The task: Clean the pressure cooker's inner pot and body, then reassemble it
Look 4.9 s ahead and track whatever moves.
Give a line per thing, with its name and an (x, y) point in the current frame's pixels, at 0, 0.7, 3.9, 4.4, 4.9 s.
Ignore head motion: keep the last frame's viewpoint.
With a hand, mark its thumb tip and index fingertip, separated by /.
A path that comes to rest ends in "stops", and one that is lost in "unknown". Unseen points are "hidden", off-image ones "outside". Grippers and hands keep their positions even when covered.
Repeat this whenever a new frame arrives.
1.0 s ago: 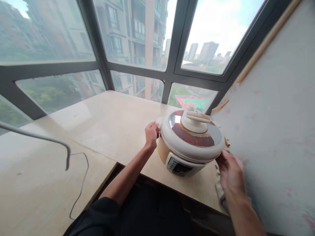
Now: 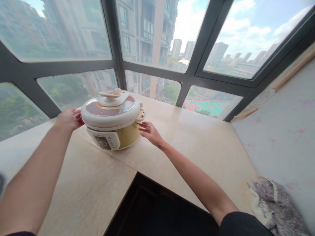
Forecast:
cream and gold pressure cooker body: (114, 133) (119, 132) (161, 159) (205, 172) (211, 172)
white and maroon cooker lid: (111, 108) (115, 107) (160, 125) (207, 137) (210, 136)
right hand: (140, 135)/(141, 124) (217, 160)/(216, 158) (192, 133)/(194, 140) (243, 144)/(241, 146) (255, 146)/(249, 151)

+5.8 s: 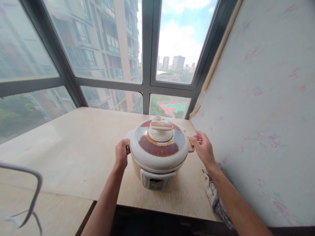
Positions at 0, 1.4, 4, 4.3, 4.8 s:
cream and gold pressure cooker body: (157, 175) (156, 174) (157, 152) stops
white and maroon cooker lid: (159, 141) (158, 142) hidden (180, 130) (178, 130)
right hand: (191, 135)/(193, 132) (146, 125)/(154, 123) unknown

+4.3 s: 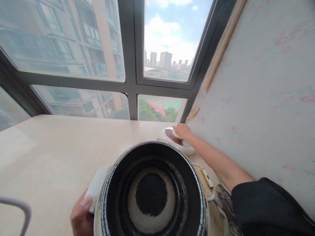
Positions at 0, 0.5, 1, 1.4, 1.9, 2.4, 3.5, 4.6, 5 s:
cream and gold pressure cooker body: (154, 200) (152, 204) (152, 226) outside hidden hidden hidden hidden hidden
white and maroon cooker lid: (178, 139) (174, 139) (175, 138) (183, 147) stops
black-lined inner pot: (154, 193) (154, 193) (154, 193) (153, 186) (146, 190) (125, 184) (126, 183) (99, 183) (100, 183)
left hand: (92, 194)/(103, 186) (93, 194)/(100, 189) (95, 195)/(97, 197) (95, 197)/(95, 203) (72, 229)/outside (50, 203)/(46, 222) (50, 203)/(50, 220) (10, 202)/(9, 218) (8, 205)/(7, 220)
right hand: (173, 127)/(178, 128) (171, 131)/(176, 131) (177, 137)/(179, 132) (202, 155)/(190, 158) (197, 168)/(186, 163) (180, 174)/(171, 170) (183, 176)/(174, 174) (154, 173)/(149, 175) (152, 176)/(148, 174)

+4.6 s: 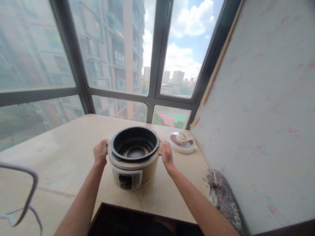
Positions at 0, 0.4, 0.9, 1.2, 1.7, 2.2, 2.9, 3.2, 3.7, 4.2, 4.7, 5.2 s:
cream and gold pressure cooker body: (134, 167) (135, 167) (134, 156) stops
black-lined inner pot: (135, 145) (136, 145) (136, 144) (136, 145) (137, 137) (188, 127) (197, 170) (189, 174) (187, 172) (187, 170) stops
gray and white cloth: (222, 197) (222, 197) (222, 197) (222, 197) (222, 197) (222, 197) (222, 197) (222, 197) (222, 197) (224, 208) (220, 208) (229, 176)
left hand: (107, 140)/(107, 145) (108, 140)/(106, 147) (111, 140)/(114, 142) unknown
right hand: (164, 142)/(161, 145) (163, 143)/(161, 144) (158, 138)/(155, 141) (156, 136)/(154, 143) (167, 119)/(156, 126) (211, 122)/(204, 115) (214, 171)/(213, 161) (205, 173)/(206, 165) (205, 172)/(204, 166) (206, 188)/(214, 174) (214, 189)/(214, 180) (220, 164)/(220, 152)

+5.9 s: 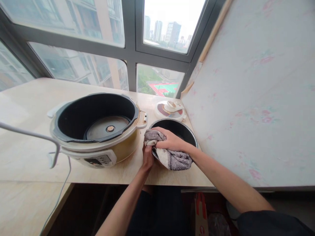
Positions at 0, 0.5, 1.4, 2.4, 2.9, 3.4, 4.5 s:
black-lined inner pot: (175, 139) (173, 140) (173, 146) stops
gray and white cloth: (168, 151) (176, 158) (181, 134) (184, 148) (172, 152) (186, 160) (178, 128)
left hand: (150, 142)/(154, 138) (147, 139)/(150, 131) stops
right hand: (157, 146)/(149, 132) (165, 153)/(150, 142) (179, 129)/(167, 119) (177, 130)/(172, 129) (165, 139)/(162, 134) (179, 159)/(171, 160) (169, 135)/(164, 133)

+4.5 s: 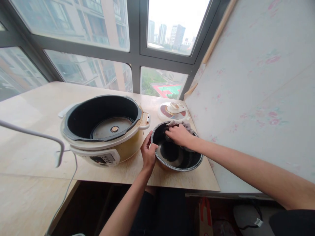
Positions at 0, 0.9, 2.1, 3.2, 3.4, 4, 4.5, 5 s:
gray and white cloth: (180, 128) (166, 143) (222, 182) (197, 176) (198, 173) (182, 194) (153, 198) (161, 168)
left hand: (156, 144)/(153, 130) (153, 142)/(153, 134) (155, 142)/(153, 133) (154, 143)/(151, 133) (155, 143)/(153, 132) (182, 220)/(168, 179) (154, 188)/(145, 173) (166, 166)/(149, 163)
right hand: (171, 136)/(167, 134) (157, 136)/(155, 140) (230, 171)/(237, 167) (201, 160)/(202, 154) (202, 158)/(203, 153) (180, 188)/(190, 172) (181, 193)/(164, 176) (190, 149)/(192, 139)

